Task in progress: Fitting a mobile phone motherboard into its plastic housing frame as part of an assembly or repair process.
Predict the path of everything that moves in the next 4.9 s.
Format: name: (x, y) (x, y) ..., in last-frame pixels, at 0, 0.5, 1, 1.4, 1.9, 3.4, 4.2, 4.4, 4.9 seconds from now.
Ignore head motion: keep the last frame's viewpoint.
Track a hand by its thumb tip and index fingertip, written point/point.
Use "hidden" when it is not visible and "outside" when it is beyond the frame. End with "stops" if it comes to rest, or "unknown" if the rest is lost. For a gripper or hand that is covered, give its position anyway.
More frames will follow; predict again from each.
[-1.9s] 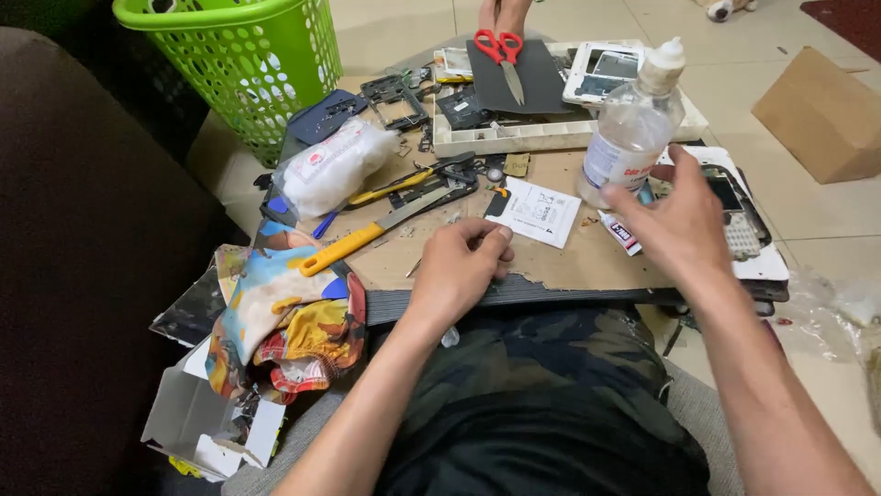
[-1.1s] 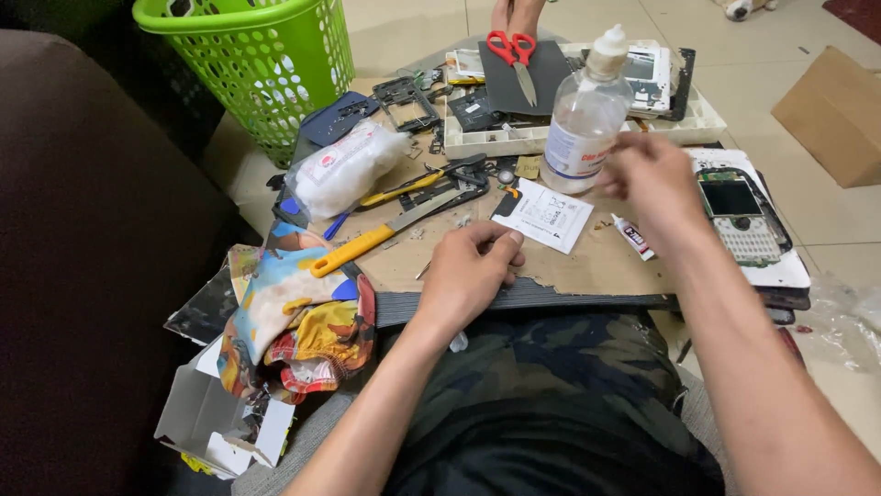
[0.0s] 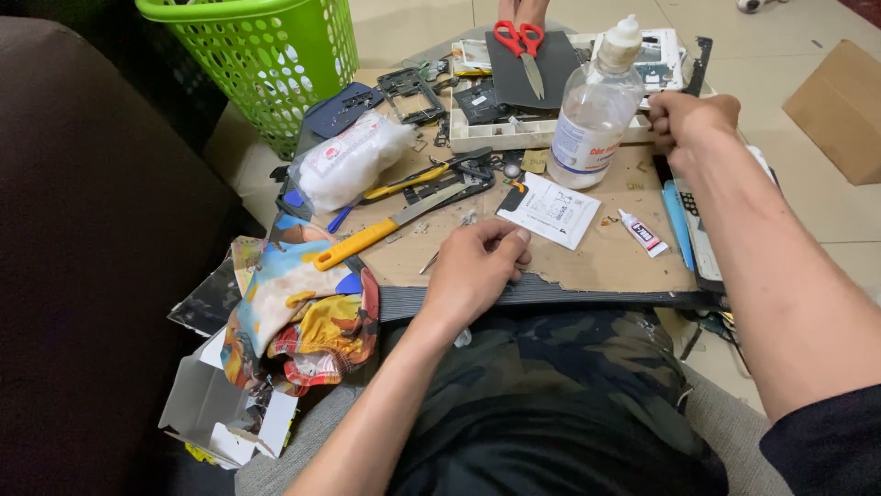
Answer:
clear plastic alcohol bottle: (595, 113) (595, 113) (595, 113) (595, 113) (595, 113) (595, 113) (607, 122) (636, 94) (597, 79)
white housing frame with blue motherboard: (650, 61) (636, 57) (640, 60) (629, 65) (659, 70) (606, 292) (500, 219) (494, 220) (497, 234)
left hand: (521, 237)/(529, 247) (520, 241)/(528, 251) (519, 239)/(527, 248) (519, 237)/(527, 248) (526, 237)/(533, 247) (545, 281)/(556, 271) (461, 240)/(472, 224) (454, 255)/(475, 233) (458, 262)/(477, 242)
right hand: (656, 100)/(659, 108) (682, 88)/(666, 102) (629, 90)/(650, 50) (616, 117)/(636, 103) (640, 133)/(649, 94) (600, 390)/(662, 323) (572, 170)/(620, 141) (606, 122)/(657, 99) (576, 101)/(619, 64)

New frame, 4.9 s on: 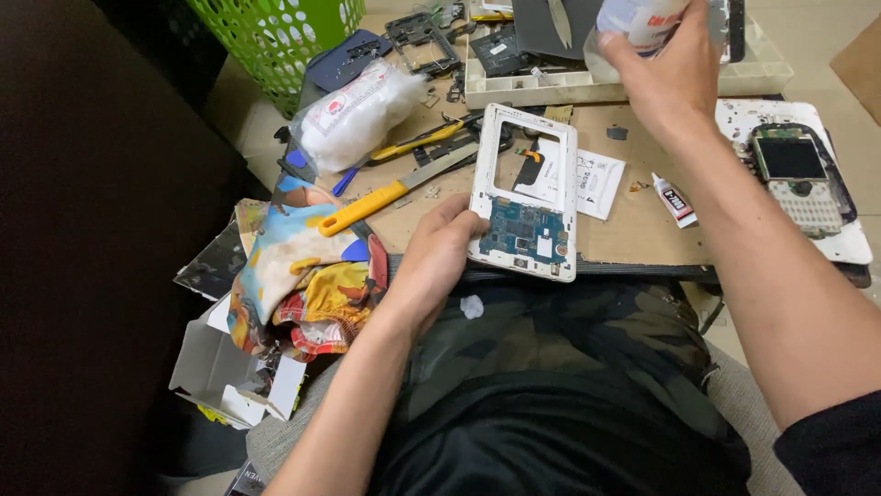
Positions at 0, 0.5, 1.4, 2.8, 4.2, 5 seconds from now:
clear plastic alcohol bottle: (639, 19) (684, 37) (700, 88) stops
white housing frame with blue motherboard: (524, 193) (527, 193) (529, 159) (585, 151) (569, 165) (569, 165)
metal tweezers with cotton wad: hidden hidden hidden (490, 183) (553, 202) (559, 195)
left hand: (475, 226)/(495, 204) (477, 225)/(493, 202) (489, 217)/(499, 181) (472, 192)/(471, 184) (530, 202)/(536, 213) (531, 203)/(538, 215)
right hand: (612, 45)/outside (638, 77)/(712, 41) (641, 142)/(676, 126) (623, 160)/(622, 153) (556, 194)/(551, 190) (570, 189)/(568, 188)

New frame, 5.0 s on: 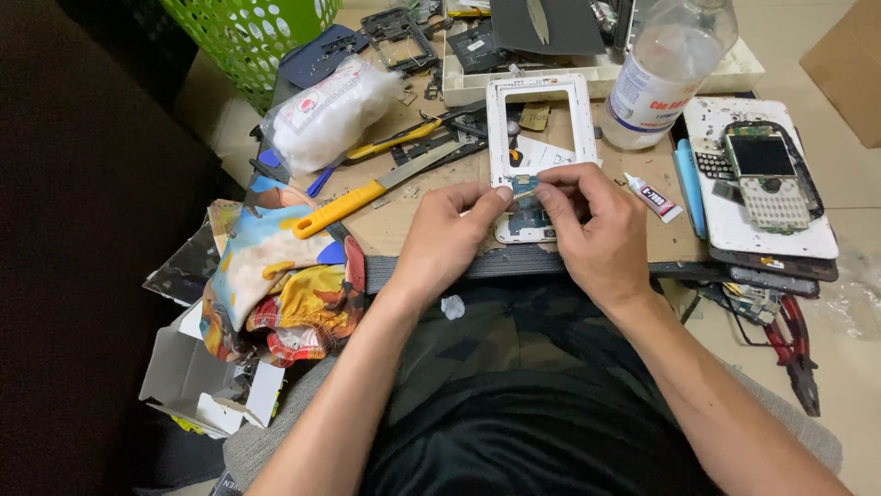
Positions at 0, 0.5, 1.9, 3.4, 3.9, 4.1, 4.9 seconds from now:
metal tweezers with cotton wad: (515, 197) (515, 194) (520, 203) (501, 215) (516, 199) (512, 196) (509, 190)
left hand: (505, 197)/(514, 209) (505, 195)/(514, 207) (513, 206)/(516, 202) (506, 211)/(498, 217) (510, 206)/(508, 222) stops
right hand: (544, 181)/(542, 180) (552, 186)/(536, 172) (539, 195)/(555, 184) (546, 183)/(604, 146) (549, 180)/(605, 145) (548, 180)/(603, 147) (551, 179)/(607, 141)

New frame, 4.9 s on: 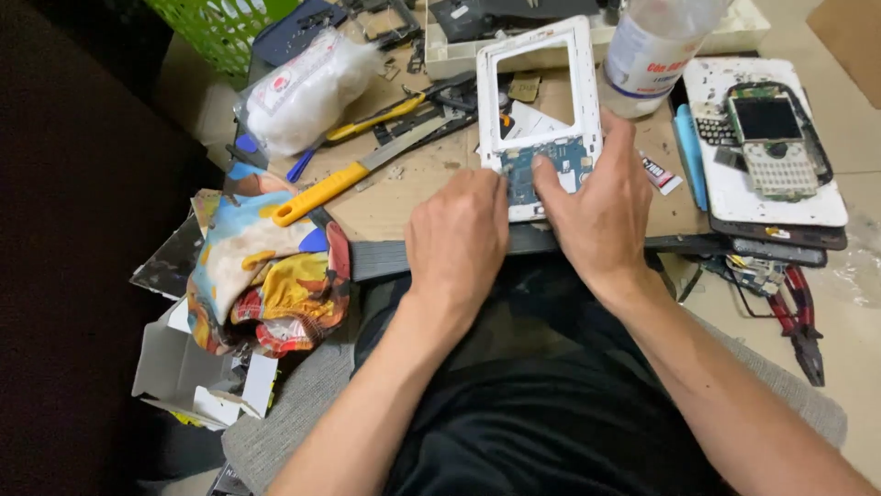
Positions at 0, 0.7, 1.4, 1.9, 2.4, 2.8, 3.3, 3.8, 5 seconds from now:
metal tweezers with cotton wad: (494, 171) (491, 166) (496, 163) (497, 165) (501, 188) (503, 191) (501, 193) stops
left hand: (497, 183)/(492, 203) (487, 173)/(488, 180) (491, 172)/(488, 173) (505, 161)/(503, 166) (502, 193)/(498, 196) (501, 197)/(497, 200) (494, 207)/(487, 216) (487, 197)/(486, 212) (486, 205)/(479, 216)
right hand: (537, 158)/(596, 114) (534, 162)/(592, 116) (545, 158)/(587, 117) (555, 152)/(594, 114) stops

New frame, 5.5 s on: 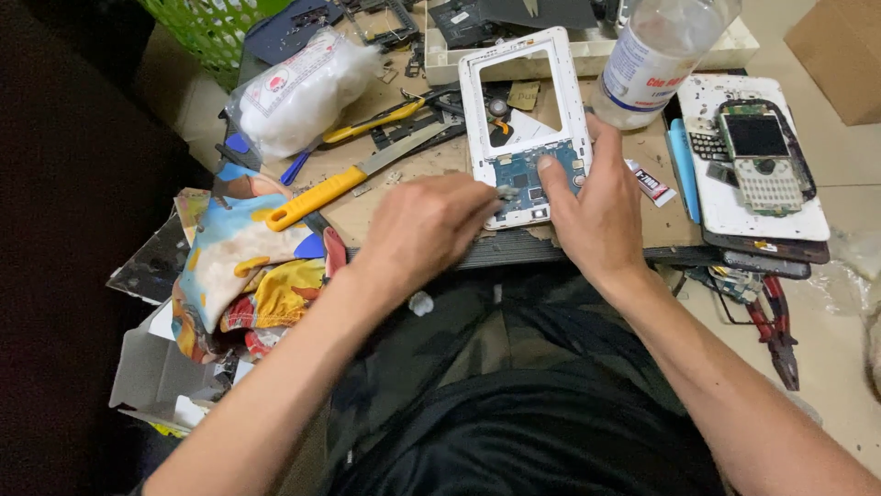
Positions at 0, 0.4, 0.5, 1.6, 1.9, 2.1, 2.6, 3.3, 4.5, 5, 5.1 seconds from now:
white housing frame with blue motherboard: (524, 131) (523, 131) (521, 131) (517, 119) (526, 118) (527, 110) (539, 110) stops
metal tweezers with cotton wad: (500, 196) (501, 194) (497, 193) (487, 187) (482, 195) (499, 204) (493, 194) (470, 198) (507, 204) (498, 206) (498, 207)
left hand: (487, 199)/(488, 207) (495, 196)/(494, 202) (487, 197)/(485, 201) (479, 196)/(480, 194) (479, 207)/(480, 202) (495, 223)/(495, 217) (493, 209)/(487, 209) (466, 204)/(461, 216) (503, 212)/(502, 216) (496, 214)/(494, 220) (496, 213)/(496, 221)
right hand: (545, 161)/(586, 120) (543, 158)/(583, 119) (544, 160)/(583, 120) (546, 129)/(546, 154) (570, 129)/(558, 135) (567, 130)/(553, 136) (567, 130)/(563, 143) (576, 127)/(569, 143) (568, 128)/(563, 147) stops

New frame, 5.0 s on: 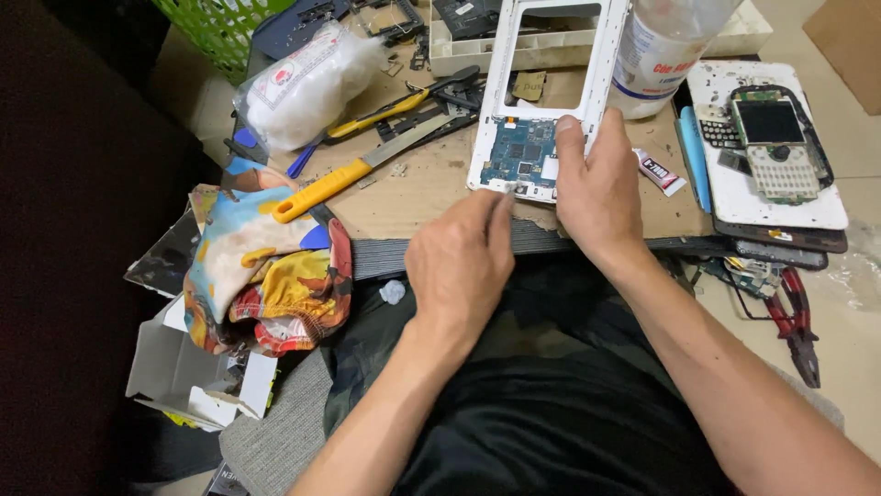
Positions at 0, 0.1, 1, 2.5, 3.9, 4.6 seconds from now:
metal tweezers with cotton wad: (507, 196) (507, 197) (493, 175) (484, 172) (469, 178) (471, 168)
left hand: (505, 203)/(503, 210) (505, 202)/(505, 211) (490, 181)/(491, 188) (486, 174)/(489, 170) (469, 181)/(466, 191) (468, 176)/(461, 184)
right hand: (575, 118)/(571, 137) (580, 116)/(573, 136) (580, 116)/(579, 128) (511, 165)/(503, 153) (498, 164)/(508, 128) (498, 168)/(508, 131)

